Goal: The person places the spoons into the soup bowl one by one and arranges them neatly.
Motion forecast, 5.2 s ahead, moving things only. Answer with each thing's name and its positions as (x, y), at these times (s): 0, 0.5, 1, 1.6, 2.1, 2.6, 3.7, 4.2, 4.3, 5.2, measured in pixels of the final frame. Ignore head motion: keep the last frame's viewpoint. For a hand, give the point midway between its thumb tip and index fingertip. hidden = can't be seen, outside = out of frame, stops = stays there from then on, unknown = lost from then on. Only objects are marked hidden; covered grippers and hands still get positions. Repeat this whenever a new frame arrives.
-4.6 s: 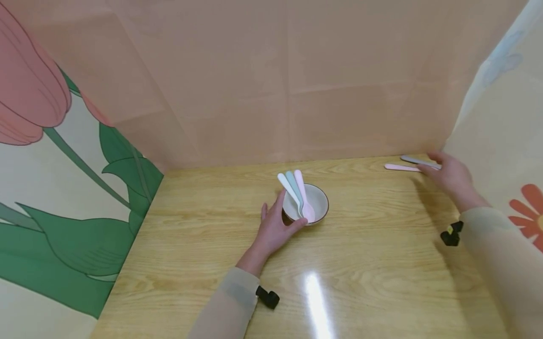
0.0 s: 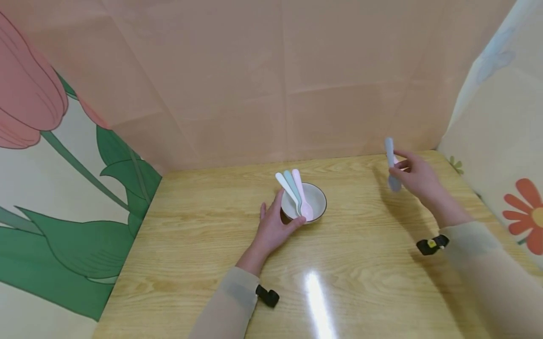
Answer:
gray-blue plastic spoon: (392, 165) (374, 167) (354, 171) (332, 175) (318, 180) (311, 186) (306, 191) stops
right hand: (402, 159) (386, 158) (369, 160) (346, 163) (331, 167) (323, 173) (317, 178) (316, 180) stops

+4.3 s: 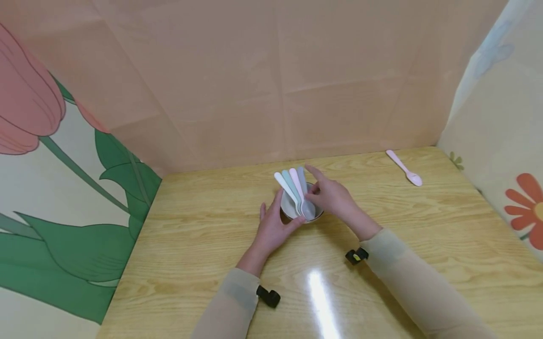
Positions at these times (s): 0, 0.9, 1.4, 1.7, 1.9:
right hand: (316, 181) (317, 183) (326, 176) (336, 168) (341, 166)

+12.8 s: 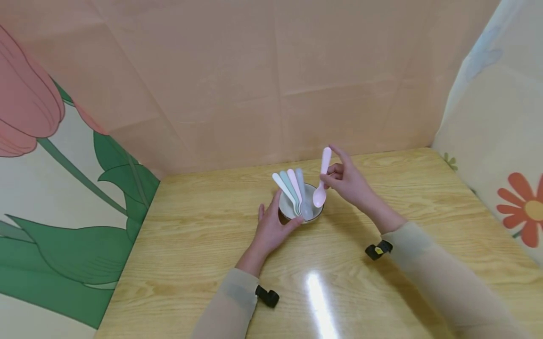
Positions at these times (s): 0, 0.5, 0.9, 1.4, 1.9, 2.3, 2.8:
pink plastic spoon: (323, 177) (315, 184) (311, 188) (309, 191) (306, 194) stops
right hand: (335, 160) (326, 166) (322, 171) (320, 173) (321, 175) (318, 178) (318, 178)

